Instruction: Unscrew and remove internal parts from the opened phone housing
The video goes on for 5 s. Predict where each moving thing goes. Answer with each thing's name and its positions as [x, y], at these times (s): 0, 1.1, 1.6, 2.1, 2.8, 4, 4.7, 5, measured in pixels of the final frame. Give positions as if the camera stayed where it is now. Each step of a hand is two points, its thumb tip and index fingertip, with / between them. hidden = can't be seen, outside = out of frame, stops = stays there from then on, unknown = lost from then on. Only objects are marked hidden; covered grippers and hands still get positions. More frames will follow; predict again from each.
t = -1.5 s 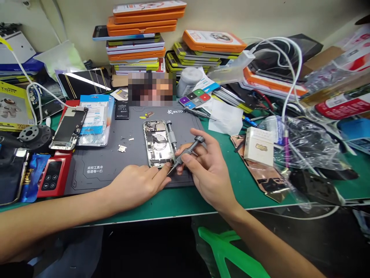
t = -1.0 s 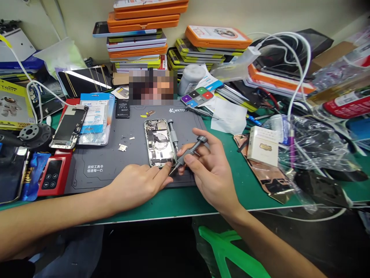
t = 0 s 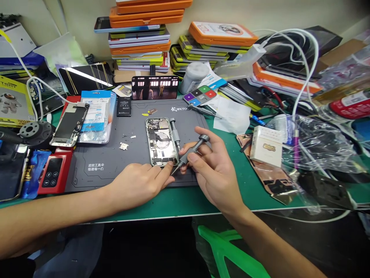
gray precision screwdriver: [191, 152] [190, 152] [190, 152] [190, 152] [199, 155] [182, 158] [183, 158] [185, 155]
left hand: [172, 182]/[170, 165] [172, 181]/[171, 165] [171, 181]/[171, 164] [172, 181]/[171, 165] [176, 198]/[156, 198] [174, 194]/[160, 196] [174, 193]/[165, 191] [176, 185]/[164, 185]
right hand: [190, 153]/[196, 131] [189, 153]/[193, 131] [189, 153]/[193, 131] [189, 153]/[193, 131] [187, 160]/[218, 136] [187, 163]/[191, 147] [187, 162]/[193, 148] [178, 163]/[193, 142]

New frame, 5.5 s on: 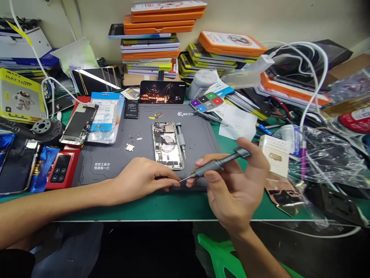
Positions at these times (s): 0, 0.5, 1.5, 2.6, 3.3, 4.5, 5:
gray precision screwdriver: [214, 165] [208, 165] [210, 165] [208, 164] [235, 163] [212, 160] [214, 166]
left hand: [177, 184]/[180, 185] [176, 185]/[181, 185] [179, 186]/[181, 185] [178, 188]/[180, 189] [177, 185]/[178, 186] [171, 183]/[161, 186] [178, 185]/[168, 186]
right hand: [205, 170]/[239, 140] [197, 174]/[226, 143] [202, 172]/[234, 144] [202, 171]/[228, 143] [214, 167]/[270, 150] [201, 166]/[237, 143] [205, 171]/[243, 145]

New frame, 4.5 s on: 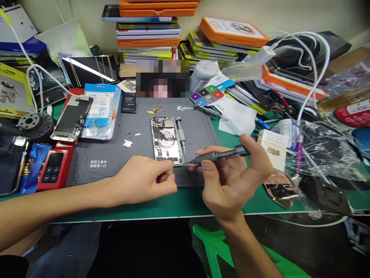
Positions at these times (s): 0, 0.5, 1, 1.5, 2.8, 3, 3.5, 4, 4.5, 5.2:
gray precision screwdriver: [215, 156] [217, 162] [216, 163] [216, 164] [222, 162] [214, 162] [213, 162] [213, 161] [221, 156] [208, 156]
left hand: [170, 180]/[160, 184] [178, 182]/[167, 183] [178, 181]/[167, 183] [179, 182]/[166, 183] [180, 182]/[170, 182] [180, 182]/[171, 183] [181, 183]/[172, 183] [181, 183]/[172, 183] [179, 183]/[170, 182] [179, 184]/[170, 183]
right hand: [202, 162]/[243, 138] [207, 167]/[250, 140] [205, 170]/[245, 142] [203, 172]/[245, 145] [208, 167]/[252, 140] [203, 167]/[242, 139] [202, 167]/[239, 138] [203, 167]/[235, 138] [205, 159]/[248, 137] [193, 162]/[224, 139]

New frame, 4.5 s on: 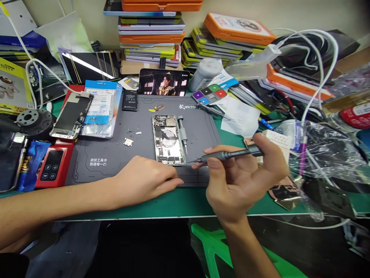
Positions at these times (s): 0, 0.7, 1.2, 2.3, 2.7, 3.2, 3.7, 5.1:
gray precision screwdriver: [224, 155] [210, 156] [205, 156] [226, 152] [222, 154] [220, 157] [223, 157] [216, 163]
small silver metal bracket: [128, 142] [128, 142] [128, 142] [128, 142] [127, 142] [126, 143] hidden [157, 153]
left hand: [180, 182]/[171, 182] [179, 183]/[171, 183] [179, 182]/[170, 183] [177, 189]/[165, 185] [132, 149]/[132, 142] [125, 144]/[126, 136] [143, 157]/[149, 151] [161, 157]/[156, 151]
right hand: [207, 159]/[254, 136] [194, 162]/[229, 138] [199, 163]/[224, 144] [212, 157]/[256, 135] [215, 154]/[251, 126] [214, 159]/[236, 132] [217, 162]/[253, 130] [211, 167]/[255, 132]

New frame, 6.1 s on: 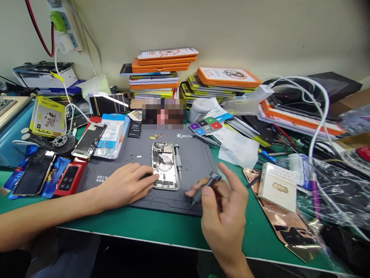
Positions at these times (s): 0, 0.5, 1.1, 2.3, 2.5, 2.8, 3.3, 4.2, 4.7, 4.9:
gray precision screwdriver: [205, 188] hidden hidden hidden [188, 178] [204, 162] [157, 157] [164, 166] [168, 171] [165, 175]
left hand: [151, 185]/[157, 177] [149, 189]/[158, 177] [151, 192]/[158, 175] [151, 191]/[157, 176] [152, 195]/[157, 178] [155, 207]/[155, 178] [149, 195]/[155, 175] [145, 192]/[142, 187] [148, 194]/[154, 177] [150, 196]/[155, 176]
right hand: [207, 188]/[221, 164] [169, 177]/[162, 172] [175, 178]/[161, 172] [174, 179]/[161, 175] [177, 172]/[175, 159] [200, 162]/[207, 140] [150, 163]/[161, 149] [129, 164]/[134, 163] [168, 167]/[175, 144] [167, 174]/[171, 151]

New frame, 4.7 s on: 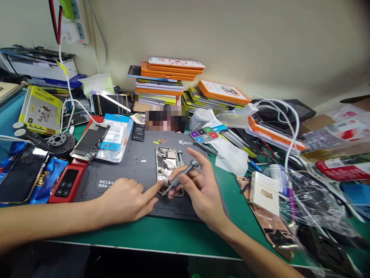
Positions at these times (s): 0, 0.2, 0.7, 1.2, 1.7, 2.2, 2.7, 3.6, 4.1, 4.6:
gray precision screwdriver: [180, 178] [178, 181] [174, 177] [175, 176] [176, 177] [176, 178] [176, 178] [174, 178] [201, 178] [186, 176]
right hand: [182, 173]/[187, 150] [180, 181]/[183, 158] [175, 176]/[177, 157] [176, 176]/[178, 157] [177, 175]/[180, 156] [177, 176]/[180, 158] [177, 175]/[178, 158] [176, 176]/[178, 157] [194, 181]/[216, 163] [179, 181]/[190, 165]

